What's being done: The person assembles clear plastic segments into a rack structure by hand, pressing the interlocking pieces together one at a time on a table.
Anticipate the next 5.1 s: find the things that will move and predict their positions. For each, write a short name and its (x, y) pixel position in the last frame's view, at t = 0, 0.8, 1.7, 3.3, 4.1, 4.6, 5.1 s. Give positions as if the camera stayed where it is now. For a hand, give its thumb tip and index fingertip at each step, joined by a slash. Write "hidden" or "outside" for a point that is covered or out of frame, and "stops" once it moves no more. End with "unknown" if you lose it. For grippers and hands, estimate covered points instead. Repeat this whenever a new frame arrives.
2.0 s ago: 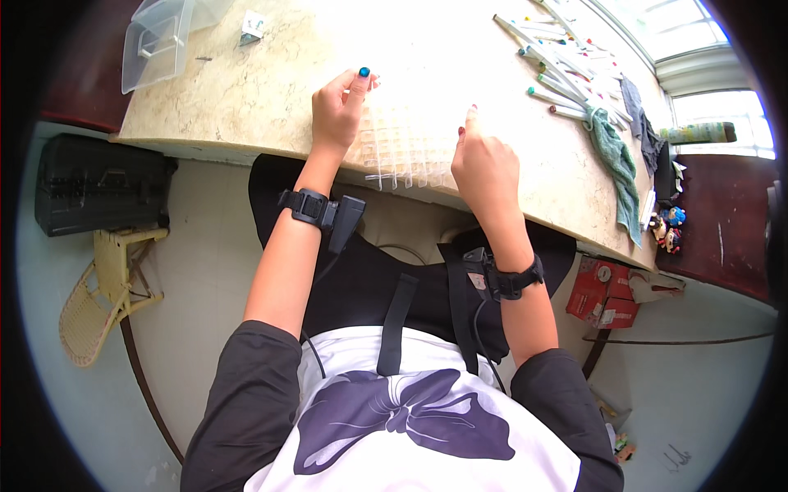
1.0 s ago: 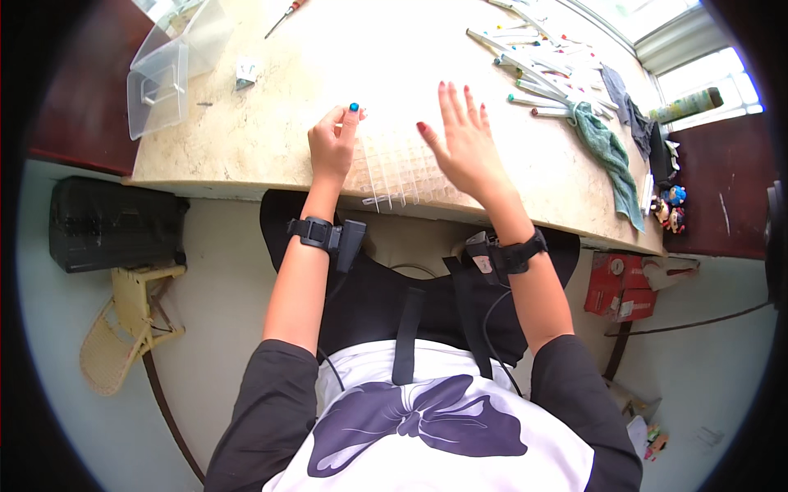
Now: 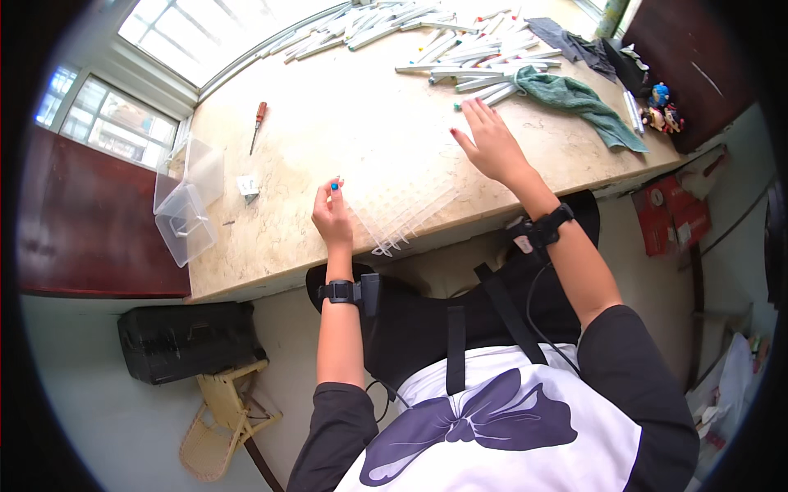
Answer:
left hand: (335, 185)/(339, 182) (433, 195)/(395, 157) (432, 191)/(400, 159) (427, 189)/(408, 159) (427, 189)/(406, 157) (425, 182)/(403, 150) (427, 181)/(404, 148)
right hand: (451, 132)/(466, 101) (491, 168)/(489, 164) (425, 158)/(435, 166) (437, 213)/(439, 181) (455, 210)/(451, 196) (451, 213)/(446, 201) (457, 205)/(451, 198)

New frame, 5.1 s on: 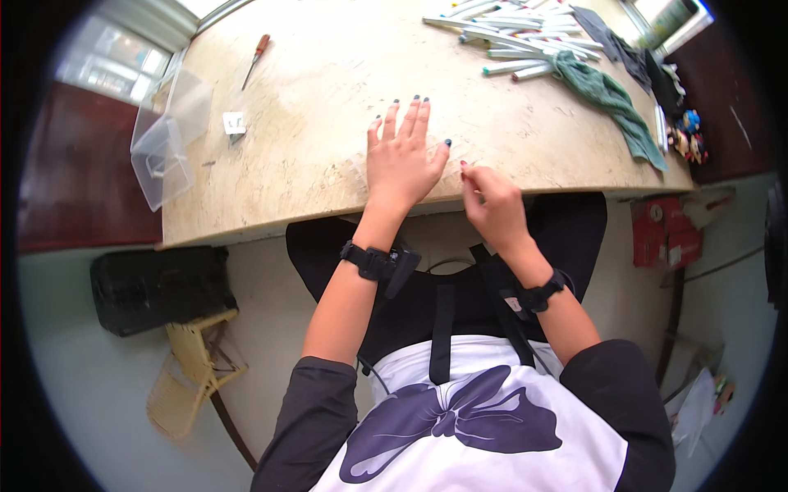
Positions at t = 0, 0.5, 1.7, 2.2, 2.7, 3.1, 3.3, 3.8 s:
clear slotted plastic strip: hidden hidden (515, 148) (466, 133) (457, 131) (459, 127) (455, 127) hidden
right hand: (470, 177)/(466, 168) (419, 76)/(384, 78) (534, 193)/(535, 175) (482, 160)/(484, 159) (476, 155)/(478, 162) (476, 146)/(479, 154) (471, 149)/(473, 154) (432, 93)/(442, 64)

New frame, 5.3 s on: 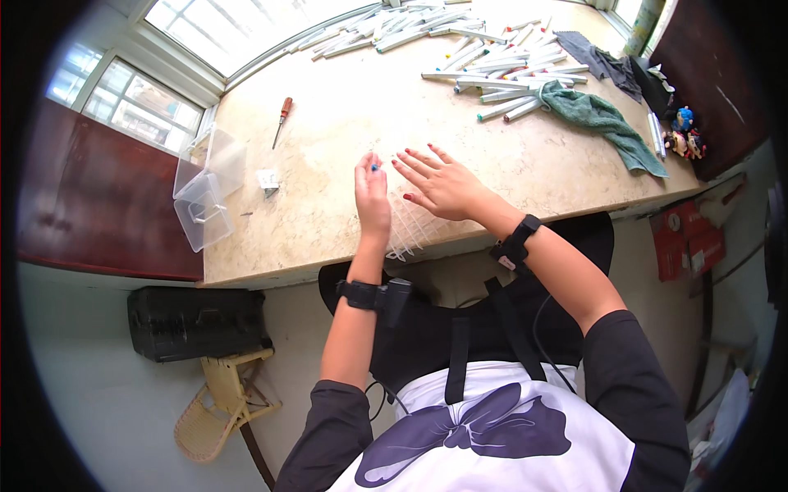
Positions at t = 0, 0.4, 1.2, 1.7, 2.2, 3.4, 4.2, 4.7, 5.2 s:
left hand: (374, 167)/(371, 152) (416, 202)/(388, 172) (405, 192)/(392, 169) (402, 190)/(385, 162) (410, 193)/(381, 167) (437, 204)/(430, 174) (440, 201)/(427, 177) (436, 201)/(425, 175) (407, 195)/(376, 168)
right hand: (407, 197)/(398, 160) (413, 178)/(406, 147) (416, 191)/(406, 164) (413, 188)/(405, 159) (414, 179)/(409, 155) (408, 192)/(405, 149) (409, 189)/(408, 157) (410, 184)/(410, 153) (441, 154)/(431, 130)

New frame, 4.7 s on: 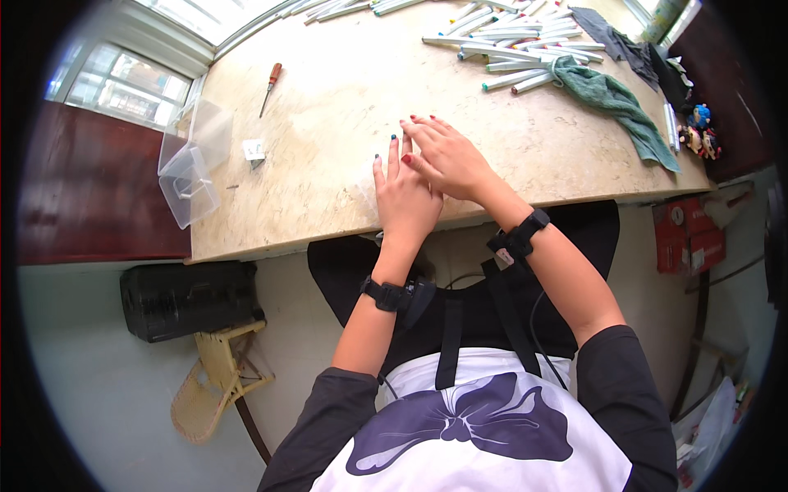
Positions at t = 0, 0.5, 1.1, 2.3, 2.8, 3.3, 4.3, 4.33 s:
clear plastic grid rack: (408, 180) (408, 180) (408, 180) (408, 180) (408, 180) (414, 181) (478, 231) (479, 233)
green cloth: (613, 100) (613, 100) (615, 99) (528, 259) (623, 131) (605, 157) stops
left hand: (432, 175)/(420, 146) (399, 168)/(366, 138) (424, 183)/(413, 147) (507, 313)/(484, 221) (372, 249)/(373, 240) (375, 227)/(375, 226) (419, 288)/(428, 226) (422, 294)/(428, 228)
right hand: (403, 156)/(404, 121) (439, 125)/(428, 97) (612, 113)/(619, 103) (609, 207)/(595, 193) (634, 137)/(640, 123) (484, 180)/(490, 184) (600, 257)/(569, 203) (627, 260)/(572, 192)

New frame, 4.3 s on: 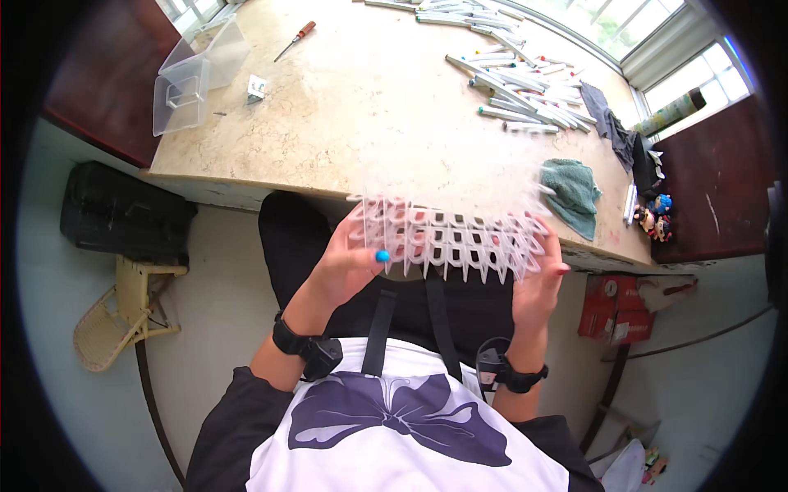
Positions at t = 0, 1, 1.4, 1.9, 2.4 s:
clear plastic grid rack: (448, 215) (463, 300) (461, 299) (468, 303) (470, 305)
left hand: (379, 256)/(398, 204) (392, 337)/(385, 247) (408, 351)/(400, 299) (417, 345)/(414, 331) (406, 345)/(408, 336)
right hand: (570, 270)/(530, 215) (524, 299)/(524, 274) (507, 314)/(528, 272) (512, 330)/(550, 308) (510, 335)/(549, 334)

